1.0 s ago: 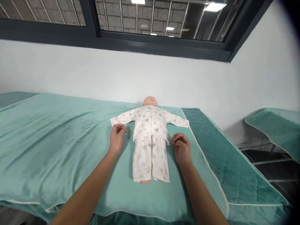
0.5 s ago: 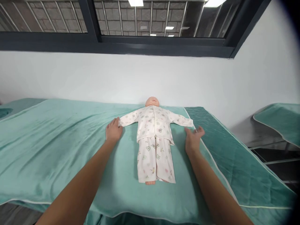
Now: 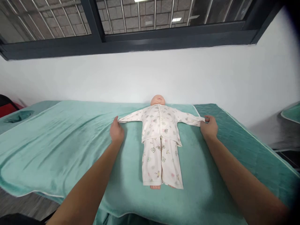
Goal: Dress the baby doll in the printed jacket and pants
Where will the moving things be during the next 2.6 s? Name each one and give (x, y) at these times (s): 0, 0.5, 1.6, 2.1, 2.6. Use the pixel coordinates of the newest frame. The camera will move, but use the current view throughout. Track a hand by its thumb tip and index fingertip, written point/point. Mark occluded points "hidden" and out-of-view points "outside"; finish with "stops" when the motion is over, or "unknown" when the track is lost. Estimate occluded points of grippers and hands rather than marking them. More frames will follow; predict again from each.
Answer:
left hand: (118, 123)/(117, 117) (122, 121)/(121, 119) (119, 121)/(120, 120) (119, 121)/(119, 118) (126, 119)/(127, 117)
right hand: (203, 122)/(205, 117) (204, 123)/(205, 118) (204, 124)/(204, 120) (206, 125)/(204, 119) (192, 120)/(191, 116)

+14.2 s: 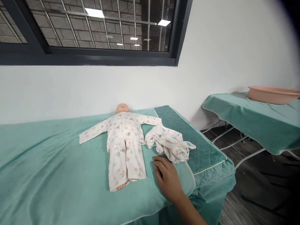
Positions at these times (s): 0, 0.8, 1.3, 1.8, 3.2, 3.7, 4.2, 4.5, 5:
right hand: (157, 168)/(152, 164) (158, 168)/(152, 165) (158, 169)/(153, 166) (155, 166)/(151, 163) (120, 119)/(118, 115) unknown

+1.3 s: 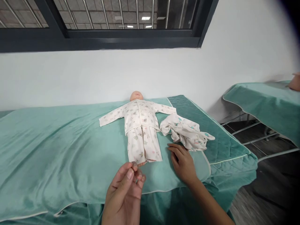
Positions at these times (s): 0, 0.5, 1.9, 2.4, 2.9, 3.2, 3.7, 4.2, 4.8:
left hand: (136, 168)/(131, 165) (132, 153)/(128, 150) (134, 103)/(139, 101) (134, 103)/(138, 101) (135, 104)/(138, 104) (136, 106)/(140, 105) (137, 106)/(139, 106) stops
right hand: (172, 153)/(167, 150) (170, 150)/(166, 148) (136, 104)/(134, 101) unknown

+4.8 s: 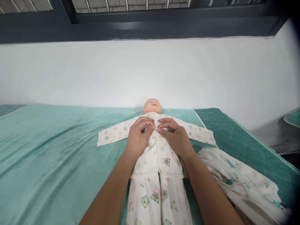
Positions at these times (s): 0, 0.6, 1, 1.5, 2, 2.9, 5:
white printed baby jacket: (157, 144) (156, 145) (158, 144) (157, 145) (157, 144) (159, 144) (166, 144)
left hand: (153, 126)/(156, 127) (155, 126)/(157, 128) (155, 132)/(155, 136) (157, 141)/(155, 145) (158, 136)/(155, 143) (155, 134)/(152, 141) (118, 126)/(116, 125)
right hand: (158, 128)/(159, 129) (159, 127)/(161, 128) (159, 133)/(160, 137) (158, 143)/(161, 147) (159, 144)/(157, 145) (160, 140)/(160, 141) unknown

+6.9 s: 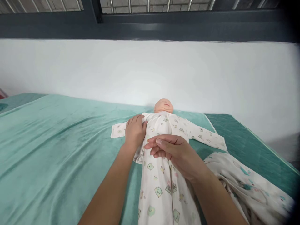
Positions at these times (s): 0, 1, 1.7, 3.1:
white printed baby jacket: (180, 131) (141, 143) (145, 142) (145, 144)
baby doll: (165, 153) (165, 151) (175, 150) (171, 152)
left hand: (146, 122)/(145, 116) (134, 120)/(137, 117) (132, 128)/(137, 124) (139, 124)/(140, 121)
right hand: (157, 138)/(149, 141) (147, 124)/(140, 115) (160, 116)/(153, 114) (163, 118)/(160, 112)

